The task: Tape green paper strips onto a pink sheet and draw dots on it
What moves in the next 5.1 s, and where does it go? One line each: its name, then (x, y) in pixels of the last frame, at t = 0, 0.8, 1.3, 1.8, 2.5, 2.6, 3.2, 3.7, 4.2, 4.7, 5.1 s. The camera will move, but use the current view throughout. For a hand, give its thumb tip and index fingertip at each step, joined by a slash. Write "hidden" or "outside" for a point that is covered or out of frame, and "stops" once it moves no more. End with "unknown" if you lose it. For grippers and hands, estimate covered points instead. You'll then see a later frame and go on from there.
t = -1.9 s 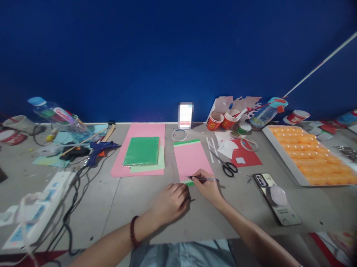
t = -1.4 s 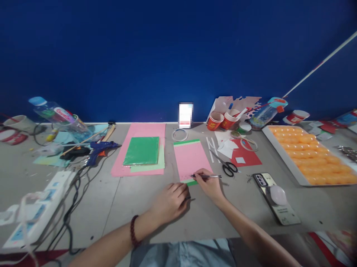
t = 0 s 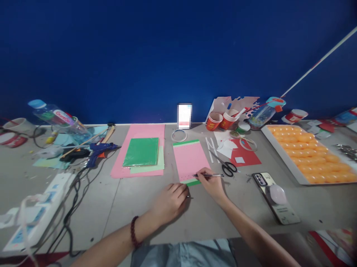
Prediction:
black pen: (209, 175) (209, 175) (211, 174) (211, 174) (212, 173) (212, 173) (213, 173) (214, 173) (215, 171) stops
right hand: (188, 176)/(188, 179) (189, 175)/(189, 180) (192, 174)/(192, 180) (192, 175)/(192, 180) (193, 174)/(193, 180) (194, 174)/(194, 179) (195, 174)/(195, 179) (195, 174)/(195, 179) (197, 172)/(197, 177) stops

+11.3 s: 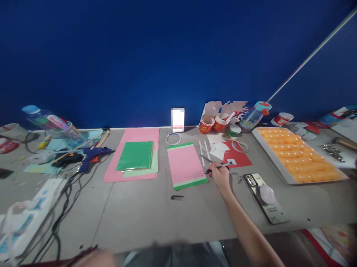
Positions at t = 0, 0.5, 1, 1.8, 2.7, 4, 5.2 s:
black pen: (218, 168) (218, 167) (191, 178) (190, 179) (193, 177) (195, 177) (198, 175)
right hand: (201, 167)/(200, 174) (197, 165)/(197, 166) (173, 181)/(170, 181) (171, 182)/(167, 182) (175, 181)/(172, 181) (178, 179)/(177, 180) (180, 177)/(180, 180)

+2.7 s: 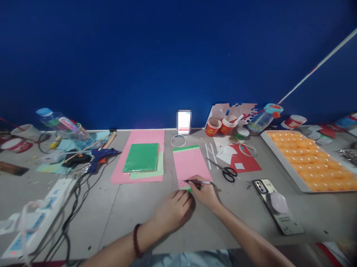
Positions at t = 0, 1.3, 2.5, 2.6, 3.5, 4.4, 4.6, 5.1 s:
black pen: (199, 182) (202, 181) (205, 179) (205, 179) (208, 178) (209, 178) (209, 178) (212, 177)
right hand: (181, 184)/(178, 185) (184, 183)/(182, 184) (186, 181)/(186, 184) (186, 181)/(186, 183) (189, 179)/(188, 182) (190, 180)/(189, 183) (191, 180)/(190, 182) (193, 178)/(192, 181)

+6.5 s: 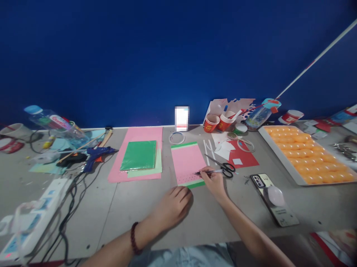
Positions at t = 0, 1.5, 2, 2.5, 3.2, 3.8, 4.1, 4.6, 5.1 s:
black pen: (210, 172) (212, 171) (213, 171) (214, 170) (214, 170) (216, 168) stops
right hand: (191, 174)/(190, 178) (194, 173)/(193, 176) (195, 172)/(194, 175) (196, 172)/(196, 176) (196, 171)/(196, 176) (199, 170)/(198, 175) stops

